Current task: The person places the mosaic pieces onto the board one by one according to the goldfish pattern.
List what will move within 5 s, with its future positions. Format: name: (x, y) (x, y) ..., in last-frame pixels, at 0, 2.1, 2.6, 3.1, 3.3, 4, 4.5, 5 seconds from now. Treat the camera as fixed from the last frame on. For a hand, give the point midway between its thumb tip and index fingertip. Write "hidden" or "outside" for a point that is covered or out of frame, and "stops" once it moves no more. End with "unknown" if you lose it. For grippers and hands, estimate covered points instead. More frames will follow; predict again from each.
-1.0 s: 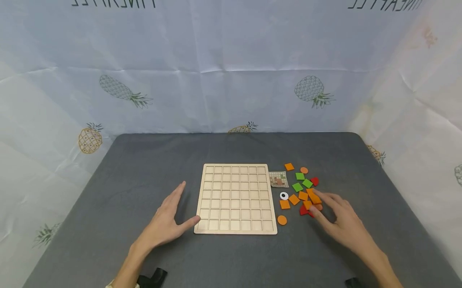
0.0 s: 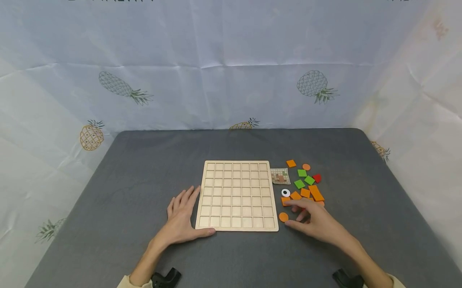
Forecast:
orange round mosaic piece: (284, 217) (280, 211) (263, 201) (237, 193) (228, 193) (207, 199) stops
right hand: (285, 218) (279, 217) (263, 207) (235, 198) (226, 198) (205, 202) stops

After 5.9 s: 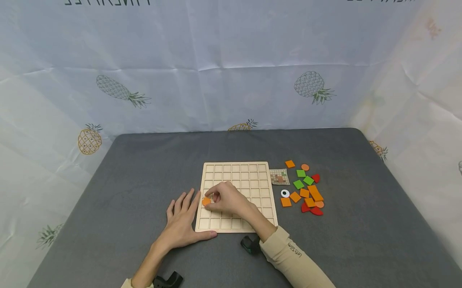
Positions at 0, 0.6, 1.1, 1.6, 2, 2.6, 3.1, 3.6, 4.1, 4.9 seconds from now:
right hand: (203, 205) (204, 206) (204, 206) (203, 206) (206, 201) (249, 176) (290, 162) (310, 161) (311, 167) (306, 169)

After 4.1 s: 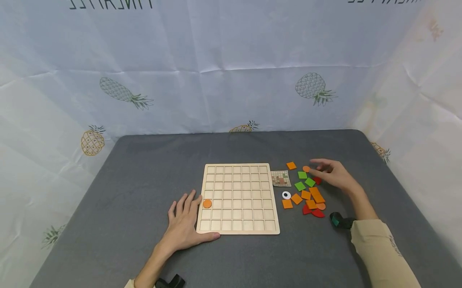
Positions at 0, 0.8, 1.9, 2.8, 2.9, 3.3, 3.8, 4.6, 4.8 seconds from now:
salmon round mosaic piece: (307, 169) (306, 168) (309, 169) (313, 168) (314, 168) (309, 165) (290, 158) (240, 160) (227, 163)
right hand: (312, 168) (308, 171) (309, 173) (315, 172) (315, 172) (311, 168) (292, 162) (239, 163) (226, 167)

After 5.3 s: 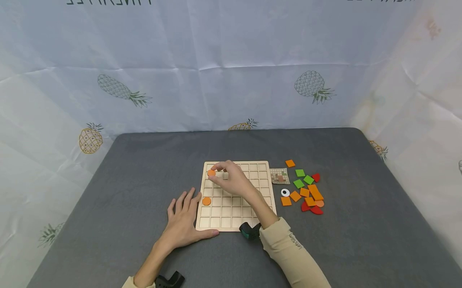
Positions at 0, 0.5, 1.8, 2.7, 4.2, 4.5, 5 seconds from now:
salmon round mosaic piece: (212, 173) (212, 179) (209, 182) stops
right hand: (209, 176) (208, 180) (206, 184) (207, 185) (223, 192) (234, 196) (259, 205)

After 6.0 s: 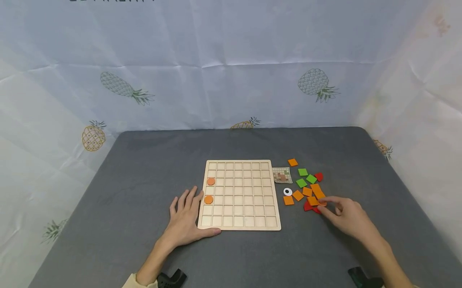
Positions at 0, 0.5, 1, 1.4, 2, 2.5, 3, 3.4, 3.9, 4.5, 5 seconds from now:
salmon round mosaic piece: (323, 202) (322, 202) (322, 202) (325, 207) (327, 210) (329, 212) (324, 208) (313, 207) (294, 208) (273, 203) (254, 203)
right hand: (320, 208) (321, 204) (323, 206) (325, 211) (326, 215) (328, 218) (323, 214) (312, 213) (293, 214) (272, 209) (252, 208)

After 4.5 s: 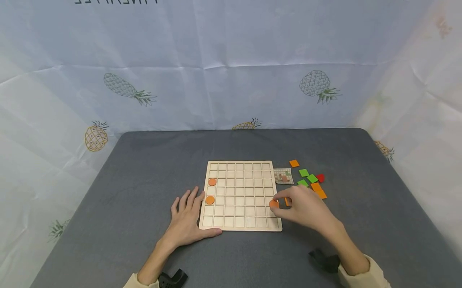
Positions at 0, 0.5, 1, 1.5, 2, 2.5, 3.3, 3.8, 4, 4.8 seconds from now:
salmon round mosaic piece: (274, 204) (255, 204) (232, 203) (221, 206) (219, 210) stops
right hand: (273, 210) (253, 209) (231, 206) (218, 210) (217, 214) (216, 214) (216, 214) (219, 212) (227, 210) (280, 204)

